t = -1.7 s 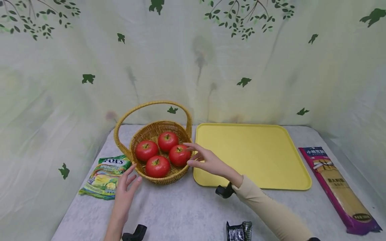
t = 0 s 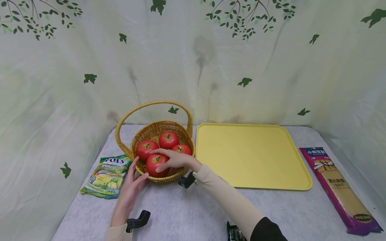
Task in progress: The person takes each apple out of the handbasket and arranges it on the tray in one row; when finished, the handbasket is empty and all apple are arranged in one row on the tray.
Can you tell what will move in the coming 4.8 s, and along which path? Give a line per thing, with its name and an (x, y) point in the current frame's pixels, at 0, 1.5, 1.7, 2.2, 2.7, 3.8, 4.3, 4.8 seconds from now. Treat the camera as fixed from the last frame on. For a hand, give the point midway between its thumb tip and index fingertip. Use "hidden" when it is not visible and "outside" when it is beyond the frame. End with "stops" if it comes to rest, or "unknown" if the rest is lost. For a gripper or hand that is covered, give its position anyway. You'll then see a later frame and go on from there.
red apple: (157, 165) (214, 145) (212, 144) (209, 146) stops
red apple: (181, 153) (181, 153) (181, 153) (181, 153) (181, 153) (179, 155) (176, 161) (173, 151)
right hand: (148, 162) (206, 140) (204, 140) (204, 141) (198, 134) (167, 153) (164, 160) (164, 148)

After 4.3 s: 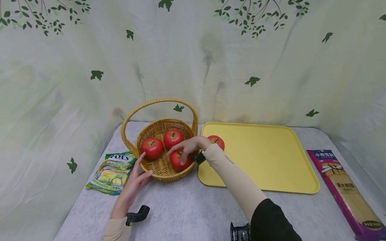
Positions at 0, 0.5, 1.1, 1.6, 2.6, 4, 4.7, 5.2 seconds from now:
red apple: (180, 160) (179, 150) (209, 139) (239, 140) (240, 148) stops
right hand: (169, 159) (169, 147) (201, 135) (232, 135) (232, 143) (191, 143) (169, 137) (167, 132)

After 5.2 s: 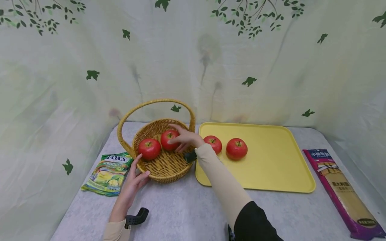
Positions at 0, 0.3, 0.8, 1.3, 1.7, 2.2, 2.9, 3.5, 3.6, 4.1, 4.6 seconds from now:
red apple: (170, 140) (170, 140) (170, 140) (170, 137) (192, 141) (242, 135) (269, 151) (262, 152) stops
right hand: (164, 133) (163, 134) (161, 136) (161, 133) (184, 136) (236, 130) (264, 145) (256, 146) (256, 146) (260, 145) (242, 140)

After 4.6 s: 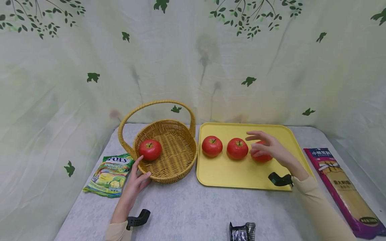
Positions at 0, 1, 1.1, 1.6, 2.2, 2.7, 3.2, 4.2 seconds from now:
red apple: (150, 150) (150, 150) (150, 150) (149, 150) (148, 151) (153, 150) (172, 142) (269, 144)
right hand: (242, 140) (156, 148) (153, 148) (144, 148) (142, 151) (145, 149) (164, 140) (263, 139)

